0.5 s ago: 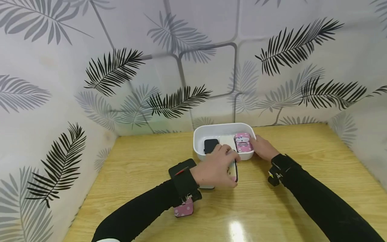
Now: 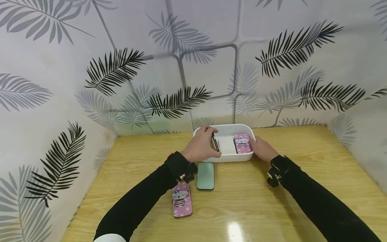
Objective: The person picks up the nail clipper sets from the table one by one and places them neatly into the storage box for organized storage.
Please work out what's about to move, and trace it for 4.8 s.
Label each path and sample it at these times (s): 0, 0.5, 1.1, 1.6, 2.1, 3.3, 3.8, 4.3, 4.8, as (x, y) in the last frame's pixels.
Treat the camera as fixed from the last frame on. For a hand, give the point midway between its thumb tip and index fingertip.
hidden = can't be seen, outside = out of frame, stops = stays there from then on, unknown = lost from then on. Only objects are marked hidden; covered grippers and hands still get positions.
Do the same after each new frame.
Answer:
mint green nail clipper case: (206, 175) (206, 175) (206, 175) (206, 175) (206, 175) (207, 176) (209, 176) (220, 183) (232, 153)
left hand: (219, 140) (214, 137) (209, 143) (206, 146) (209, 143) (211, 176) (212, 176) (222, 180) (233, 152)

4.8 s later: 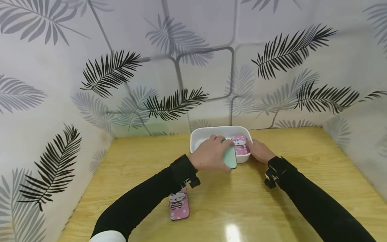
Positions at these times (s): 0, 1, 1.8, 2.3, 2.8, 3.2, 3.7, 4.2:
mint green nail clipper case: (229, 155) (237, 142) stops
left hand: (230, 154) (237, 141) (243, 141) (244, 140) (226, 143) (201, 156) (190, 163) (186, 167)

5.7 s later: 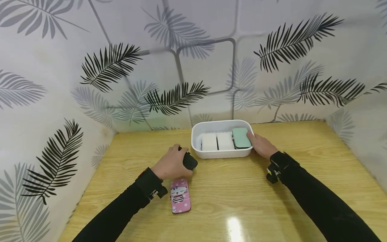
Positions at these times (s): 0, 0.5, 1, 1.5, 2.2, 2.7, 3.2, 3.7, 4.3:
black nail clipper case: (187, 160) (200, 147) (221, 137) (226, 139) stops
left hand: (192, 157) (204, 145) (222, 135) (227, 137) (225, 137) (223, 137) stops

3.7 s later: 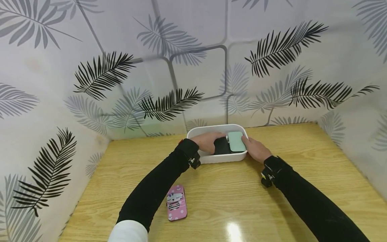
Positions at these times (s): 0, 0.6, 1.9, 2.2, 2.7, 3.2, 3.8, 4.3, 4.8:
pink cartoon nail clipper case: (177, 203) (177, 203) (179, 204) (179, 203) (186, 175) (199, 145) (206, 143) stops
left hand: (219, 141) (217, 140) (186, 202) (185, 201) (193, 174) (204, 144) (209, 141) (212, 143) (213, 140)

